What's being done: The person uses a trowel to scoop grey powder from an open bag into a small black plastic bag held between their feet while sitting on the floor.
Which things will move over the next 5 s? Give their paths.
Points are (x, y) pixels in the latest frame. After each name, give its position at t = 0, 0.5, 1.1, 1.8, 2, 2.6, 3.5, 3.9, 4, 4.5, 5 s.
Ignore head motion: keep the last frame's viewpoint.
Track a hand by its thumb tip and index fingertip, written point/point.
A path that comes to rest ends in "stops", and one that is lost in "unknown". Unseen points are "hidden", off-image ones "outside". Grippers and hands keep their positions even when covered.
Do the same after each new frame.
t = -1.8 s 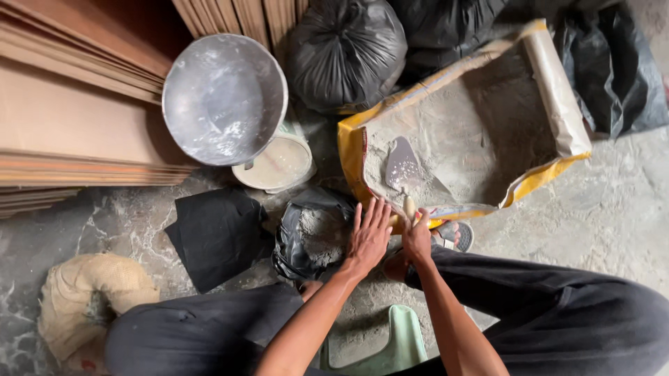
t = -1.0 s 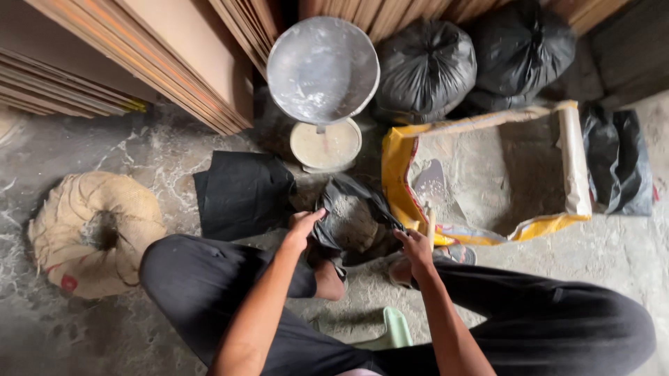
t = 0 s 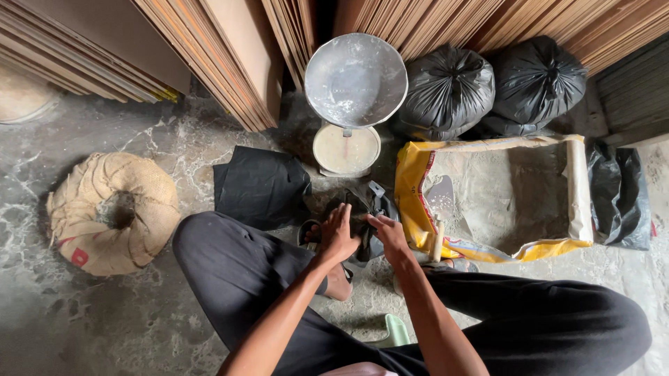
small black plastic bag of powder: (359, 221) (358, 211) (354, 223) (371, 99) (362, 46) (341, 56) (353, 63) (357, 80) stops
left hand: (357, 238)/(349, 205) (379, 235)/(351, 205) (395, 231)/(358, 192) (416, 66)/(373, 3) (397, 22)/outside (376, 28)/outside (365, 72)/(337, 36) (339, 161)/(316, 134) (345, 188)/(323, 162) (371, 249)/(351, 219) (372, 256)/(352, 226)
right hand: (364, 212)/(375, 213) (366, 222)/(369, 230) (381, 225)/(385, 220) (390, 16)/(389, 42) outside outside/(363, 7) (389, 56)/(393, 37) (415, 193)/(416, 170) (410, 219)/(415, 198) (389, 261)/(393, 240) (386, 269)/(390, 246)

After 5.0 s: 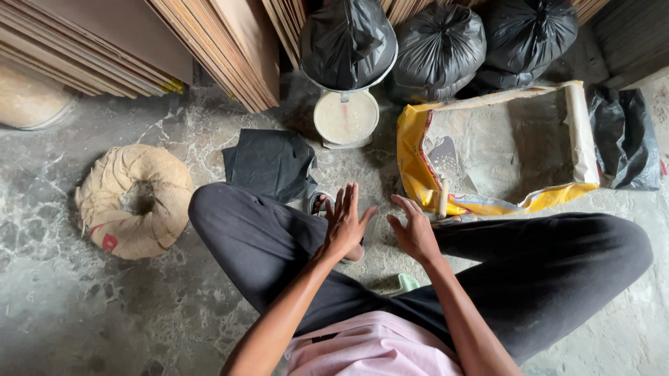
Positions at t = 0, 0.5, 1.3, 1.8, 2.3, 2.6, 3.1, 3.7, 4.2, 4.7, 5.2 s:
small black plastic bag of powder: (348, 44) (348, 44) (348, 44) (332, 22) (330, 7) (336, 2) (358, 141) (368, 179) (375, 187) (373, 196) (378, 184)
left hand: (376, 209)/(355, 183) (371, 207)/(350, 182) (330, 71)/(308, 42) (369, 57)/(325, 15) (360, 45)/outside (363, 45)/outside (378, 171)/(346, 130) (375, 203)/(361, 172) (372, 186)/(368, 189) (320, 191)/(317, 196) (411, 205)/(415, 196)
right hand: (390, 217)/(392, 196) (389, 218)/(392, 194) (390, 40)/(394, 18) outside outside outside (367, 121)/(371, 139) (377, 180)/(380, 191) (399, 184)/(395, 189) (433, 201)/(430, 205) (433, 188)/(448, 196)

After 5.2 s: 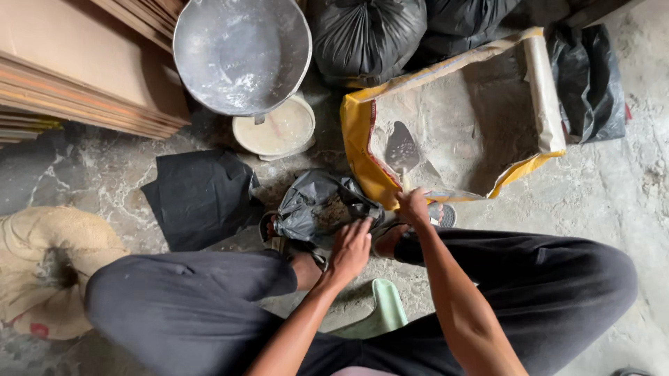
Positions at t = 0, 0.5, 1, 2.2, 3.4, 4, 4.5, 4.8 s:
metal trowel with wooden handle: (402, 155) (397, 212) (319, 270) (322, 229) (320, 181) (316, 138) (444, 183) (429, 165)
left hand: (367, 233)/(370, 219) (326, 235)/(327, 225) (306, 239)/(308, 233) (292, 234)/(293, 216) (325, 242)/(303, 204) (313, 213)/(301, 190) (390, 186)/(390, 167) (390, 181)/(388, 164)
right hand: (391, 189)/(409, 192) (418, 234)/(433, 209) (368, 259)/(369, 246) (376, 256)/(367, 231) (410, 217)/(400, 182) (398, 191)/(388, 151) (455, 225)/(459, 209) (431, 212)/(432, 191)

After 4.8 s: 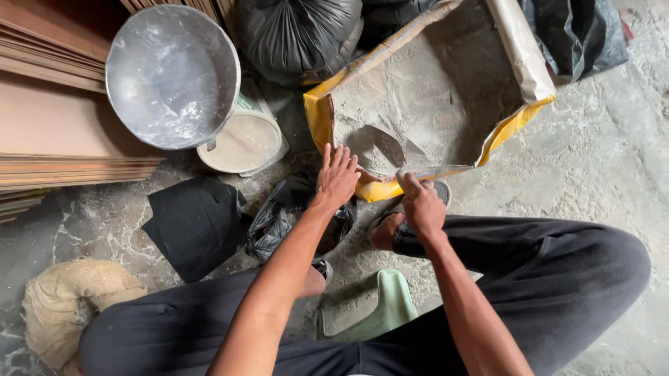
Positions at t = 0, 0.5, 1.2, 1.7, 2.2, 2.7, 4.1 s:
small black plastic bag of powder: (298, 219) (298, 219) (308, 214) (292, 236) (293, 228) (294, 218) (297, 219)
metal trowel with wooden handle: (390, 151) (383, 151) (375, 134) stops
left hand: (359, 175)/(354, 157) (333, 172)/(338, 153) (271, 228)/(259, 233) (273, 228)/(270, 225) (283, 211)/(285, 207) (291, 233)/(299, 218) (300, 237)/(297, 216)
right hand: (406, 198)/(404, 175) (389, 200)/(397, 177) (339, 200)/(357, 197) (303, 235)/(305, 232) (296, 210)/(290, 210) (303, 217)/(302, 212) (302, 216)/(306, 212)

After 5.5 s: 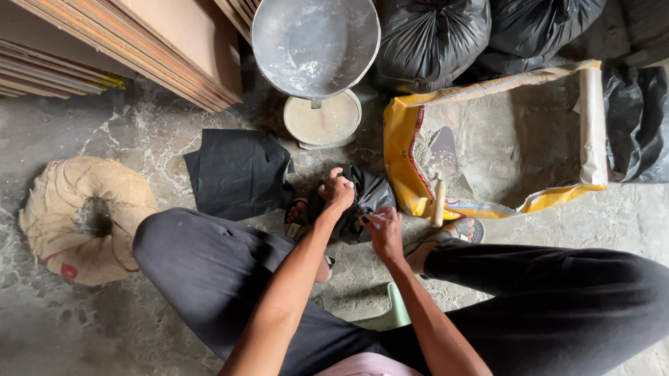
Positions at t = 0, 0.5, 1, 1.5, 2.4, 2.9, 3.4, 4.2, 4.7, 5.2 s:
left hand: (347, 185)/(351, 185) (352, 195)/(354, 196) (350, 186)/(351, 186) (359, 229)/(356, 240) (362, 224)/(364, 213) (367, 197)/(367, 197) (353, 181)/(356, 184) (350, 171)/(348, 175) (360, 188)/(353, 187) (357, 185)/(360, 181)
right hand: (362, 222)/(364, 220) (362, 209)/(364, 206) (358, 214)/(364, 197) (361, 199)/(364, 195) (360, 202)/(363, 198) (364, 205)/(365, 200) (360, 219)/(371, 219) (361, 226)/(369, 222) (356, 221)/(360, 228) (355, 225)/(357, 229)

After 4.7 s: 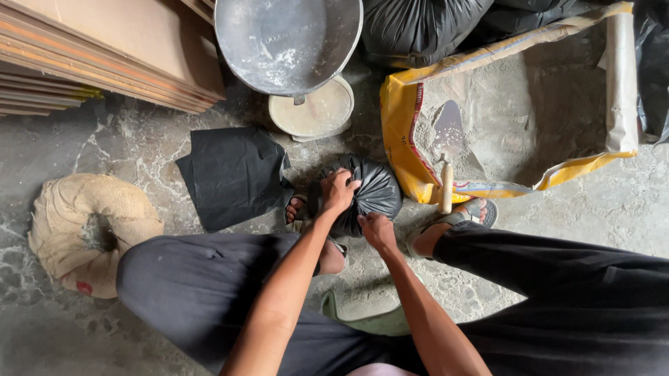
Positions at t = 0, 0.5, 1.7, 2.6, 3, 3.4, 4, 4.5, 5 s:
left hand: (360, 181)/(352, 181) (355, 179)/(359, 175) (352, 178)/(343, 176) (352, 187)/(356, 184) (361, 189)/(358, 185) (357, 188)/(354, 185) (368, 197)/(369, 191) (366, 197)/(364, 200) (359, 195)/(358, 190)
right hand: (359, 217)/(363, 223) (358, 220)/(360, 224) (359, 225)/(360, 227) (369, 202)/(374, 204) (365, 194)/(367, 194) (372, 196)/(371, 190) (371, 198)/(376, 196) (369, 193)/(375, 196) (373, 200)/(376, 190)

